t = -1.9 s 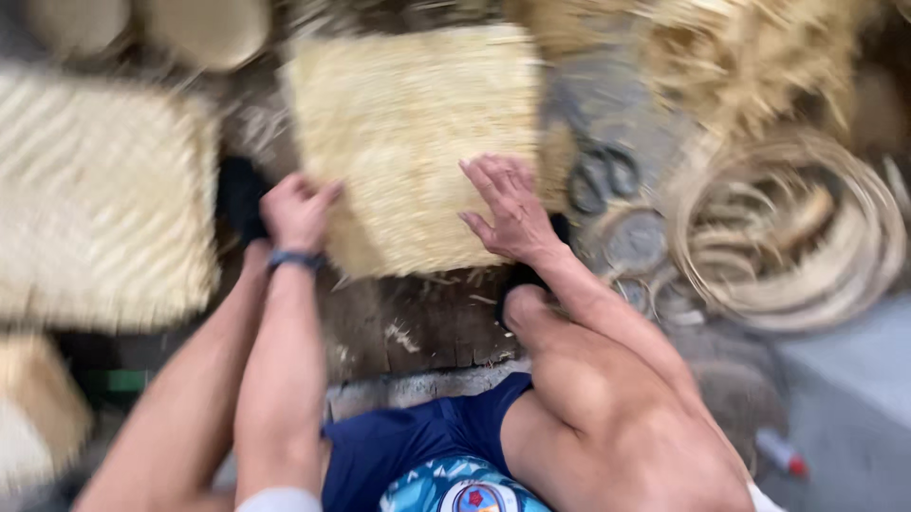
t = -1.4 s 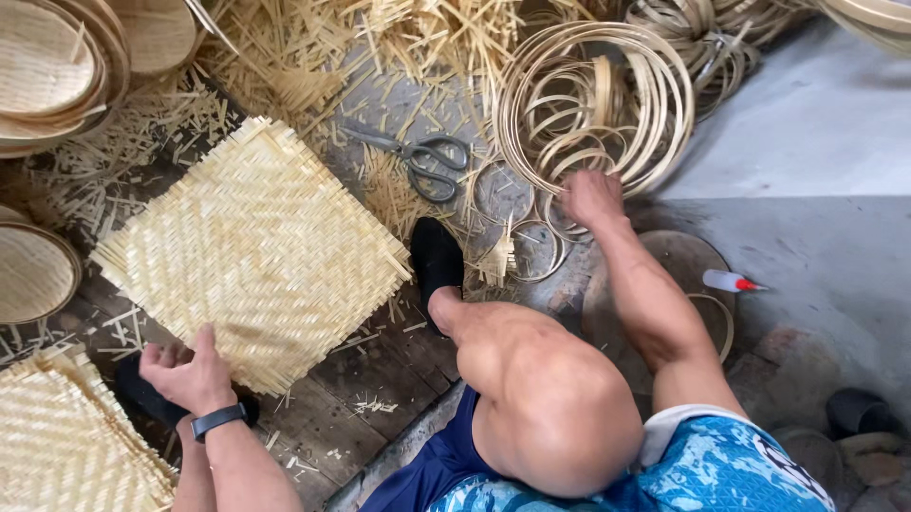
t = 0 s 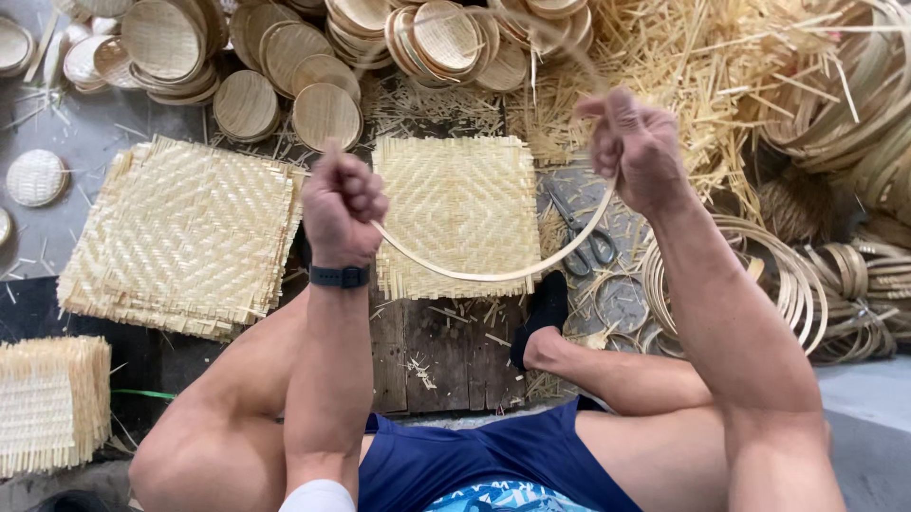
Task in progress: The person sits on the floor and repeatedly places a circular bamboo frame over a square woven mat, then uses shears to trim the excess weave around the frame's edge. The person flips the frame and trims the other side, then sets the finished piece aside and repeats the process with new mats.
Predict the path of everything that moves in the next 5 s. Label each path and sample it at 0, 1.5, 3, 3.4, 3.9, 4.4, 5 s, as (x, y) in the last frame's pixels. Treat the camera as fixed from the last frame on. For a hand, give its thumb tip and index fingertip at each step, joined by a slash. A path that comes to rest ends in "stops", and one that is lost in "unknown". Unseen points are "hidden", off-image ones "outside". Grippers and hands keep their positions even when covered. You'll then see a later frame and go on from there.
thin bamboo hoop: (481, 142) (449, 199) (451, 216) (460, 213) (470, 205) (452, 196) (453, 214)
left hand: (326, 142)/(343, 175) (378, 206)/(376, 189) (385, 222)/(377, 216) (450, 148)/(444, 126) (452, 139)/(452, 136) (443, 130)/(438, 143) (446, 139)/(437, 153)
right hand: (621, 87)/(579, 111) (517, 197)/(517, 194) (516, 212)/(522, 207) (433, 277)/(424, 231) (433, 274)/(428, 233) (457, 132)/(460, 120) (497, 157)/(500, 176)

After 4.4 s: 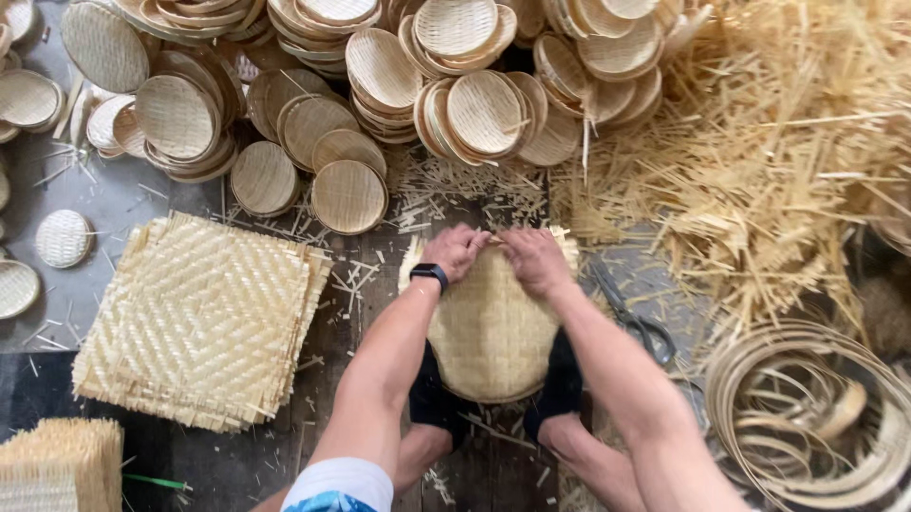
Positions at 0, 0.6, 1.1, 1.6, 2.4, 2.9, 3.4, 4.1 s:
square woven bamboo mat: (491, 313) (493, 321) (483, 322) (477, 316) (491, 343) (514, 325) (490, 345) (500, 337)
thin bamboo hoop: (492, 319) (494, 323) (484, 327) (477, 322) (492, 346) (514, 332) (491, 349) (497, 339)
round wooden mold: hidden hidden hidden hidden hidden (514, 331) (491, 347) (498, 338)
large metal shears: (626, 319) (626, 319) (626, 319) (626, 319) (626, 319) (626, 319) (612, 340) (599, 362)
left hand: (485, 236)/(479, 242) (488, 236)/(478, 246) (436, 256)/(427, 274) (403, 285)/(394, 296) (400, 326)/(418, 331) (417, 322)/(439, 317) (492, 325)/(432, 324) (545, 369)/(516, 311)
right hand: (500, 247)/(504, 230) (548, 259)/(550, 273) (544, 259)/(549, 279) (565, 286)/(565, 288) (575, 331)/(558, 330) (614, 318)/(582, 325) (613, 383)/(634, 370) (593, 377)/(615, 358)

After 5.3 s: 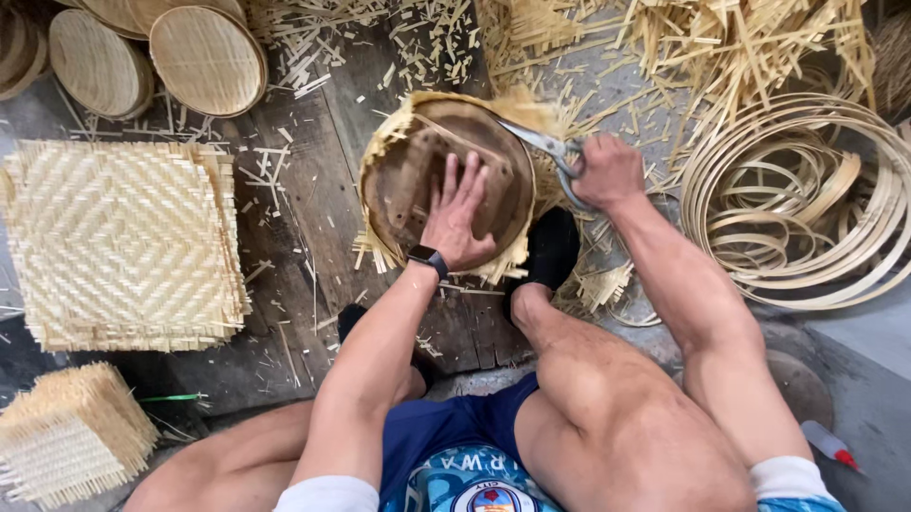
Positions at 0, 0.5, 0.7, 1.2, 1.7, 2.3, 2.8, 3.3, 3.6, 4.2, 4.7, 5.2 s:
square woven bamboo mat: (450, 185) (449, 185) (451, 182) (443, 182) (441, 182) (436, 186) (430, 186) (439, 193) (434, 191) stops
thin bamboo hoop: (448, 186) (449, 187) (452, 184) (445, 185) (444, 185) (439, 189) (434, 189) (442, 196) (438, 193) (435, 196) stops
round wooden mold: (448, 185) (449, 184) (452, 182) (445, 185) (444, 185) (439, 189) (434, 189) (442, 196) (438, 193) (435, 196) stops
large metal shears: (555, 151) (575, 161) (536, 138) (521, 128) (527, 128) (537, 142) (524, 132) (520, 142) (516, 139) (500, 133) (494, 134) (503, 139)
left hand: (490, 236)/(484, 162) (473, 251)/(493, 182) (473, 249)/(496, 180) (518, 203)/(459, 162) (499, 235)/(463, 171) (463, 262)/(465, 195) (459, 248)/(452, 182) (492, 211)/(439, 153) (488, 224)/(452, 156) (466, 250)/(465, 176) (478, 198)/(423, 177) (481, 224)/(434, 175)
right hand: (567, 165)/(585, 157) (576, 172)/(595, 163) (548, 162)/(575, 134) (540, 156)/(565, 129) (547, 144)/(564, 131) (558, 152)/(570, 142) (543, 149)/(571, 149) (536, 162)/(559, 154) (531, 161)/(554, 127) (515, 152)/(551, 150) (514, 151)/(535, 131) (529, 141)/(542, 136)

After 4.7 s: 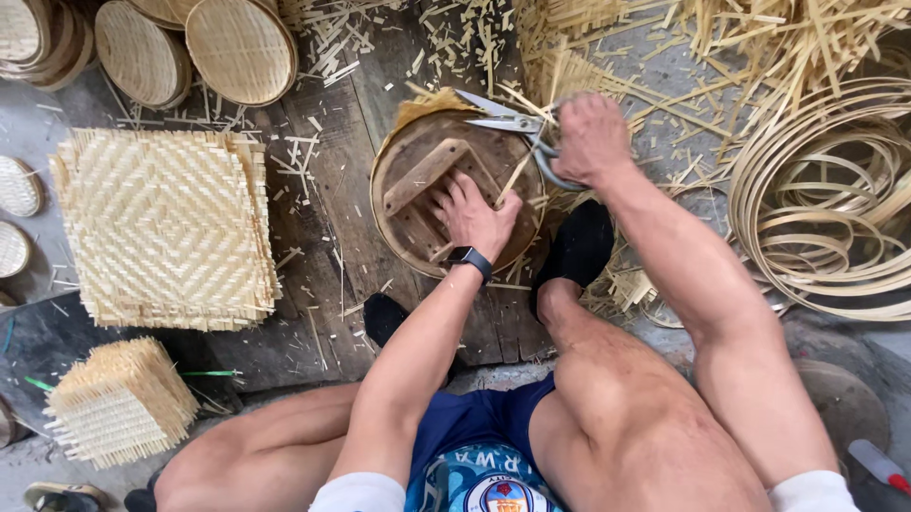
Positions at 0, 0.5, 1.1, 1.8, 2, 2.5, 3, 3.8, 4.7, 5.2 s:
thin bamboo hoop: (458, 193) (461, 195) (463, 192) (462, 199) (459, 200) (468, 210) (484, 210) (475, 203) (473, 168) (466, 180)
round wooden mold: (458, 193) (461, 195) (463, 193) (462, 199) (459, 200) (468, 210) (484, 209) (473, 204) (471, 170) (459, 188)
large metal shears: (532, 128) (542, 134) (568, 138) (540, 133) (541, 129) (546, 133) (671, 111) stops
left hand: (512, 196)/(456, 172) (514, 222)/(468, 171) (493, 253)/(484, 188) (473, 265)/(489, 200) (459, 269)/(487, 210) (448, 270)/(493, 233) (493, 124)/(485, 113) (406, 165)/(405, 159) (447, 256)/(446, 258) (412, 237)/(404, 235)
right hand: (553, 146)/(577, 125) (570, 135)/(584, 130) (591, 146)/(611, 133) (560, 150)/(587, 133) (569, 143)/(589, 139) (574, 144)/(590, 141) (600, 173)/(606, 166) (547, 188)/(557, 185) (560, 188)/(566, 190) (503, 198)/(516, 167)

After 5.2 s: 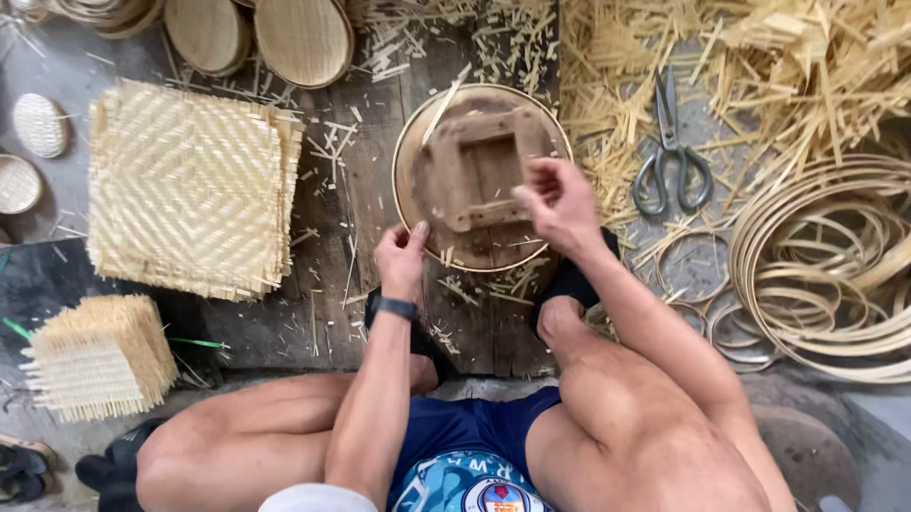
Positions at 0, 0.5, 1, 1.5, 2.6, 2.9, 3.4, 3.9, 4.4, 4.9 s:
square woven bamboo mat: (481, 179) (535, 123) hidden hidden hidden hidden hidden hidden hidden hidden
thin bamboo hoop: (483, 178) (538, 126) hidden hidden hidden hidden hidden hidden hidden hidden
round wooden mold: (485, 171) (561, 190) (582, 224) (519, 184) (479, 156) (479, 156) (479, 156) (479, 156) hidden hidden
square woven bamboo mat: (191, 188) (191, 188) (191, 188) (204, 200) (194, 128) (471, 136) (493, 151) (548, 165) (495, 159) (476, 148)
left hand: (423, 222)/(414, 221) (467, 176)/(464, 139) outside (319, 232)/(261, 218) (206, 178)/(207, 181) (318, 158)/(318, 144) (408, 186)/(398, 179) (495, 239)/(493, 242) (408, 188)/(397, 181) (408, 191)/(390, 170)
right hand: (522, 190)/(538, 165) (604, 200)/(587, 168) (640, 228)/(607, 204) (603, 199)/(571, 184) (591, 204)/(584, 221) (606, 176)/(609, 152) (568, 196)/(602, 158) (492, 216)/(495, 180) (493, 226)/(486, 178) (780, 313)/(808, 305)

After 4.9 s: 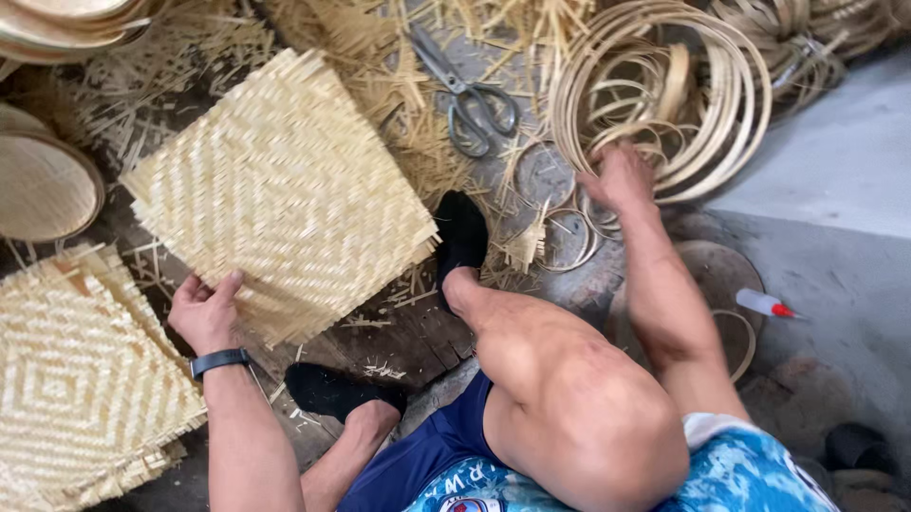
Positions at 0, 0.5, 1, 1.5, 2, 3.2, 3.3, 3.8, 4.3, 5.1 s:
square woven bamboo mat: (282, 196) (279, 187) (289, 189) (289, 189) (289, 189) (289, 189) (289, 189) (289, 189) (288, 190) (300, 204)
thin bamboo hoop: (655, 100) (663, 111) (453, 259) (308, 298) (234, 234) (277, 200) (274, 198) (273, 200) (273, 205) (285, 212)
left hand: (236, 274)/(207, 268) (219, 263)/(152, 281) (237, 352)/(227, 293) (101, 352)/(156, 379) (125, 312)/(139, 303) (221, 261)/(208, 258) (221, 260)/(209, 258) (218, 263)/(208, 261) (188, 152)/(190, 155) (197, 123)/(208, 145)
right hand: (584, 173)/(598, 154) (628, 194)/(630, 190) (618, 202)/(615, 194) (377, 135)/(409, 176) (326, 156)/(321, 136) (354, 150)/(351, 136) (354, 150)/(352, 136) (355, 155)/(354, 140) (303, 303)/(252, 269) (226, 120)/(229, 124)

